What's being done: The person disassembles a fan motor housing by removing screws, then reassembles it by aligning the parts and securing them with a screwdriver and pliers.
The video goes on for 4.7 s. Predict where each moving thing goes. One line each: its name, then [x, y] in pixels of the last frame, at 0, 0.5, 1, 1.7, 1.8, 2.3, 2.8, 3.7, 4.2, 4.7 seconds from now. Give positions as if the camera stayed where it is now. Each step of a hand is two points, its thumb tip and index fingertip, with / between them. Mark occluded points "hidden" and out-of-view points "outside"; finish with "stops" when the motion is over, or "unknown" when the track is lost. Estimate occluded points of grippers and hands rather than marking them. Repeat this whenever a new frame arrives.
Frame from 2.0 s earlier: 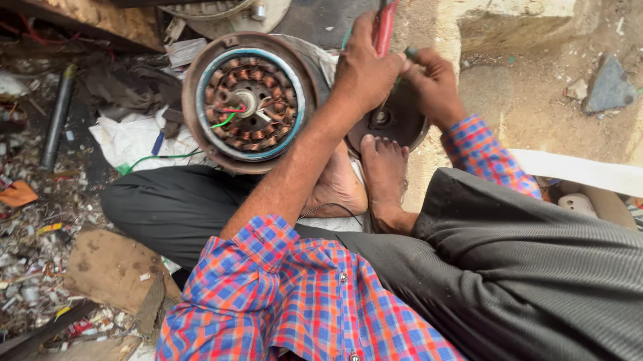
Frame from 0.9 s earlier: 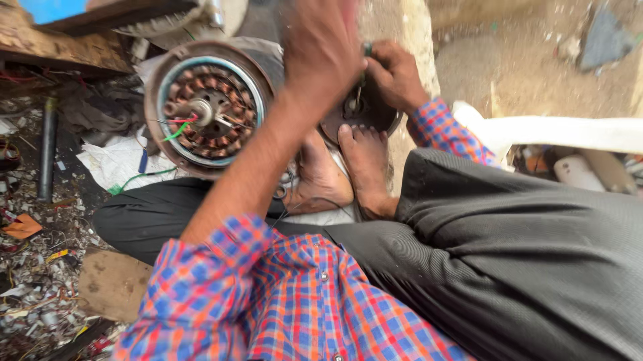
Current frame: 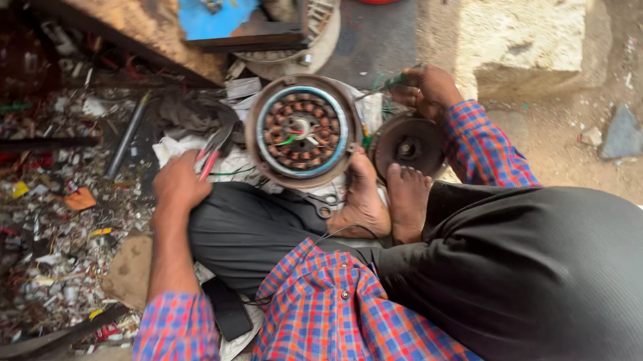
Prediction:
red-handled pliers: [213, 150] [225, 141] [192, 163] stops
dark green screwdriver: [390, 82] [367, 86] stops
round metal motor cover: [408, 148] [420, 159] [587, 83] [295, 244] [303, 247] [405, 207] [356, 134] [362, 134] [308, 142] [266, 174]
left hand: [202, 180]/[197, 154] [219, 141]/[197, 134] [244, 215]/[231, 193] [266, 246]/[276, 223] [279, 253]/[287, 230] [304, 162]/[288, 151] [310, 145]/[291, 141] [317, 150]/[302, 108] [311, 142]/[297, 111] [206, 177]/[220, 156]
right hand: [411, 65]/[404, 70] [429, 140]/[441, 115] [502, 159]/[510, 103] [419, 167]/[377, 175] [402, 170]/[369, 173] [448, 162]/[422, 172] [417, 118]/[386, 122] [416, 117]/[400, 115] [398, 115]/[358, 106] [393, 136]/[351, 124]

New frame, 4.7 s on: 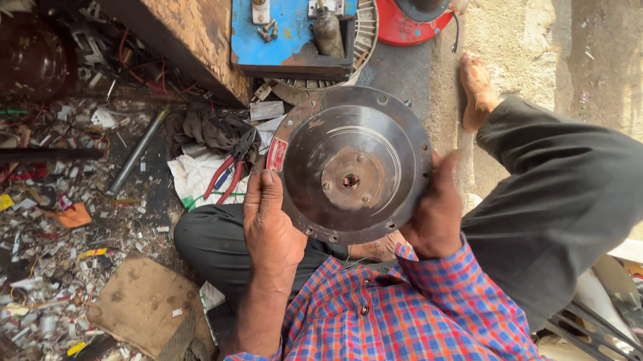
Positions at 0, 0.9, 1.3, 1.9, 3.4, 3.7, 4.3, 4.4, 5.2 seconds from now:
round metal motor cover: [351, 167] [358, 166] [356, 154] [357, 154] [356, 158] [354, 159] [348, 159] [347, 160] [367, 160]
left hand: [267, 173]/[277, 155] [278, 171]/[290, 161] [275, 157]/[291, 143] [289, 150]/[302, 140] [290, 152]/[303, 142] [291, 149]/[304, 140] [282, 153]/[293, 141] [287, 149]/[271, 126] [347, 161]/[396, 116]
right hand: [446, 148]/[401, 138] [378, 165]/[360, 145] [377, 169]/[366, 145] [373, 168]/[371, 140] [373, 159]/[368, 134] [379, 156]/[369, 135] [419, 146]/[383, 139] stops

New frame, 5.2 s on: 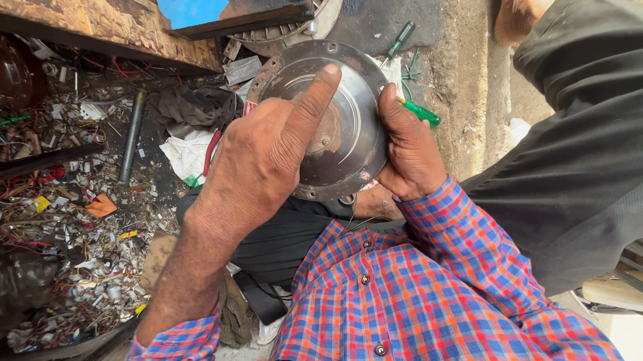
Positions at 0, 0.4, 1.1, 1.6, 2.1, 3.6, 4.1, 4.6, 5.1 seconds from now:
left hand: [294, 131]/[324, 65] [304, 126]/[319, 73] [297, 140]/[317, 117] [303, 146]/[322, 117] [314, 141]/[328, 114] [251, 115]/[256, 100] [258, 104]/[266, 92] [260, 103]/[270, 89] [259, 103]/[264, 87]
right hand: [395, 88]/[352, 87] [392, 88]/[347, 89] [387, 98]/[351, 100] [379, 103]/[358, 95] [381, 97]/[352, 99] [375, 102]/[375, 110] [368, 102]/[380, 83] [319, 138]/[309, 133] [317, 119]/[320, 121]

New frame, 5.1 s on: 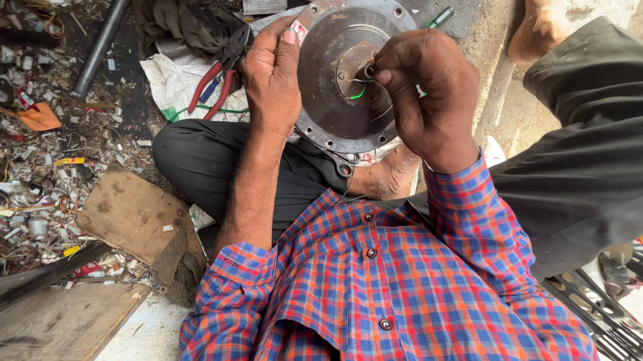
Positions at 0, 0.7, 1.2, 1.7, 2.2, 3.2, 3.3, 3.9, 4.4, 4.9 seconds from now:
left hand: [291, 35]/[299, 18] [291, 32]/[297, 19] [297, 27]/[297, 20] [303, 29]/[303, 24] [298, 29]/[299, 28] [294, 65]/[290, 63] [294, 68]/[286, 65] [286, 33]/[289, 58] [292, 34]/[291, 59] [296, 37]/[298, 48]
right hand: [381, 64]/[388, 66] [406, 77]/[425, 65] [420, 82]/[429, 68] [429, 66]/[428, 71] [434, 59]/[432, 65] [412, 16]/[412, 22] [413, 17]/[415, 24] outside/[410, 40] outside/[413, 43] [412, 2]/[414, 45]

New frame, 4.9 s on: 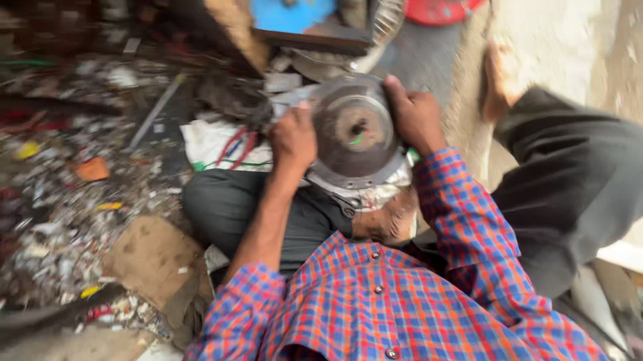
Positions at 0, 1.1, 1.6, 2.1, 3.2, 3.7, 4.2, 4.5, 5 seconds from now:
round metal motor cover: [356, 130] [345, 134] [350, 132] [353, 136] [353, 138] [348, 136] [352, 134] [345, 138] [336, 132]
steel pipe with yellow end: [156, 113] [165, 108] [267, 129] [340, 93] [336, 88] [349, 106] [331, 101] [264, 106] [135, 147]
left hand: [301, 101]/[302, 111] [161, 139]/[144, 130] [272, 185]/[245, 150] [333, 176]/[321, 128] [321, 178]/[305, 135] [330, 187]/[320, 142] [318, 180]/[300, 139] [267, 178]/[272, 165] [154, 181]/[138, 168]
right hand: [387, 78]/[393, 109] [335, 179]/[346, 90] [341, 177]/[353, 89] [341, 177]/[358, 90] [342, 180]/[357, 93] [341, 178]/[357, 94] [339, 179]/[354, 97] [337, 182]/[352, 99] [399, 168]/[401, 148]

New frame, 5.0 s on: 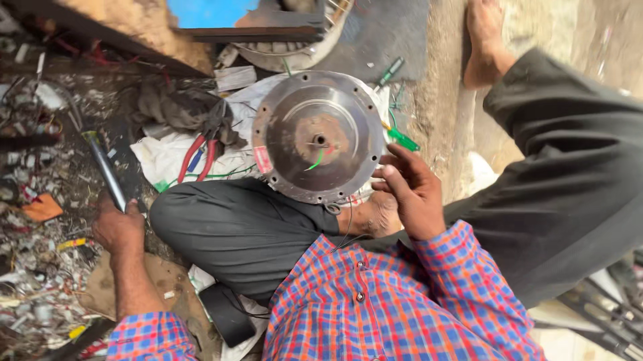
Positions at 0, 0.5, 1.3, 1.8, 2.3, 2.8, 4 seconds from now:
round metal motor cover: [318, 138] [330, 152] [337, 161] [333, 161] [325, 155] [332, 149] [324, 148]
steel pipe with yellow end: [104, 170] [135, 168] stops
left hand: [134, 203]/[113, 193] [268, 134]/[267, 116] [294, 129]/[284, 115] [275, 131]/[270, 122] [270, 127]/[264, 116] [225, 48]/[212, 28] [309, 88]/[312, 82]
right hand: [390, 172]/[391, 148] [389, 157]/[392, 133] [387, 166]/[386, 154] [388, 169]/[391, 150] [379, 156]/[386, 128] [399, 167]/[404, 141] [396, 163]/[403, 139]

